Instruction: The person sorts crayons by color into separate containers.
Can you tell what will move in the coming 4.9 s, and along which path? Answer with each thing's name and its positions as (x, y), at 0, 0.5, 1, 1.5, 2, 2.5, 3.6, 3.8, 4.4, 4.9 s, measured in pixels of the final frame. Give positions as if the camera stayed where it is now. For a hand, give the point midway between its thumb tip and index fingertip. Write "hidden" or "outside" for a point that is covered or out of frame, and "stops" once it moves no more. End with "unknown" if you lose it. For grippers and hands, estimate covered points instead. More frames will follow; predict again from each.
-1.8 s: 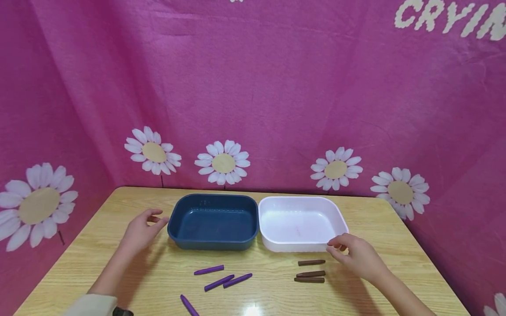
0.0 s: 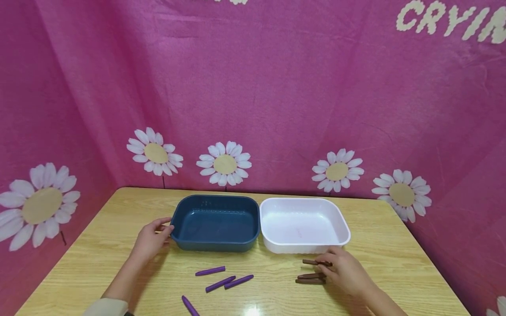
brown crayon: (317, 262) (312, 257) (302, 246) (291, 236) (276, 230) (258, 228) (227, 230) (223, 230) hidden hidden
right hand: (317, 261) (312, 254) (303, 243) (293, 233) (279, 228) (262, 227) (231, 228) (229, 229) (225, 228) (233, 224)

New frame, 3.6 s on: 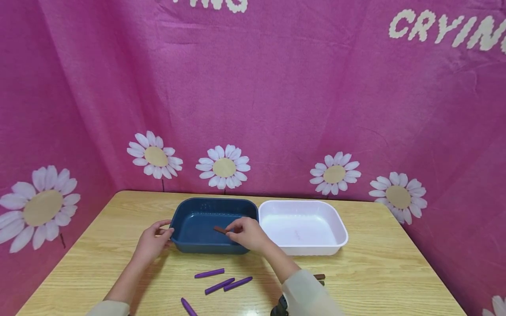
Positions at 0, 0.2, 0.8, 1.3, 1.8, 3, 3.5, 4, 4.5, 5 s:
right hand: (230, 230) (228, 231) (225, 230) (232, 226) (244, 227) (284, 244) (300, 260) (308, 265) (311, 268) (312, 271)

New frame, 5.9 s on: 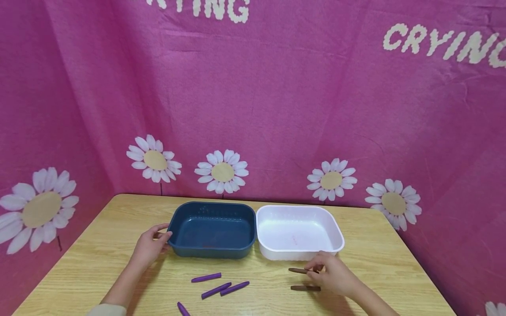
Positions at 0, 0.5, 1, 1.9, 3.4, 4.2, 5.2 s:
brown crayon: (303, 271) (297, 264) (286, 257) (270, 244) (245, 235) (229, 233) (219, 237)
right hand: (307, 267) (301, 260) (291, 253) (275, 241) (250, 232) (235, 231) (225, 235)

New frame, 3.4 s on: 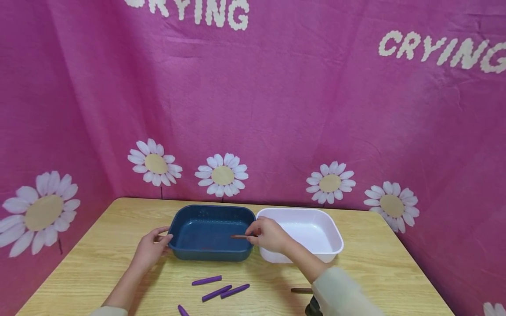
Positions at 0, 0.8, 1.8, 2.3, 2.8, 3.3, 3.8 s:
brown crayon: (245, 237) (229, 236) (219, 239) hidden hidden hidden hidden
right hand: (250, 234) (235, 233) (225, 237) (224, 235) (229, 230) (237, 228) (250, 231)

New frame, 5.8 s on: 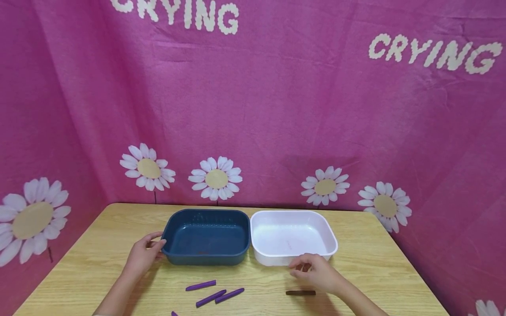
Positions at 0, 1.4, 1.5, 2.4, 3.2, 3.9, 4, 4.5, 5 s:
brown crayon: (300, 292) (299, 293) (299, 293) (299, 284) (294, 275) (288, 267) (286, 266) (277, 260) (267, 251)
right hand: (291, 265) (298, 286) (299, 287) (299, 280) (294, 271) (290, 263) (288, 261) (279, 257) (269, 248)

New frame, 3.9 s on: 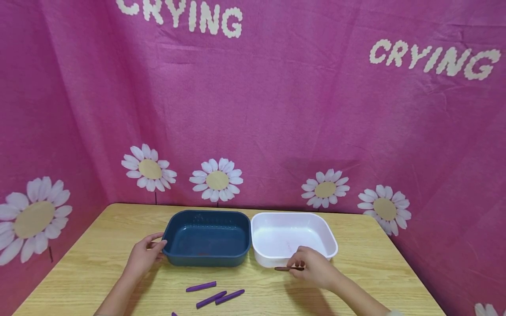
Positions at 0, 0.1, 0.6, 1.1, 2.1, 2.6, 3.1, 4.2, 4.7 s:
brown crayon: (289, 269) (288, 267) (278, 261) (268, 252) (241, 243) (227, 243) (222, 243) stops
right hand: (291, 265) (289, 263) (280, 258) (270, 249) (246, 241) (232, 240) (228, 240) (244, 229) (263, 226)

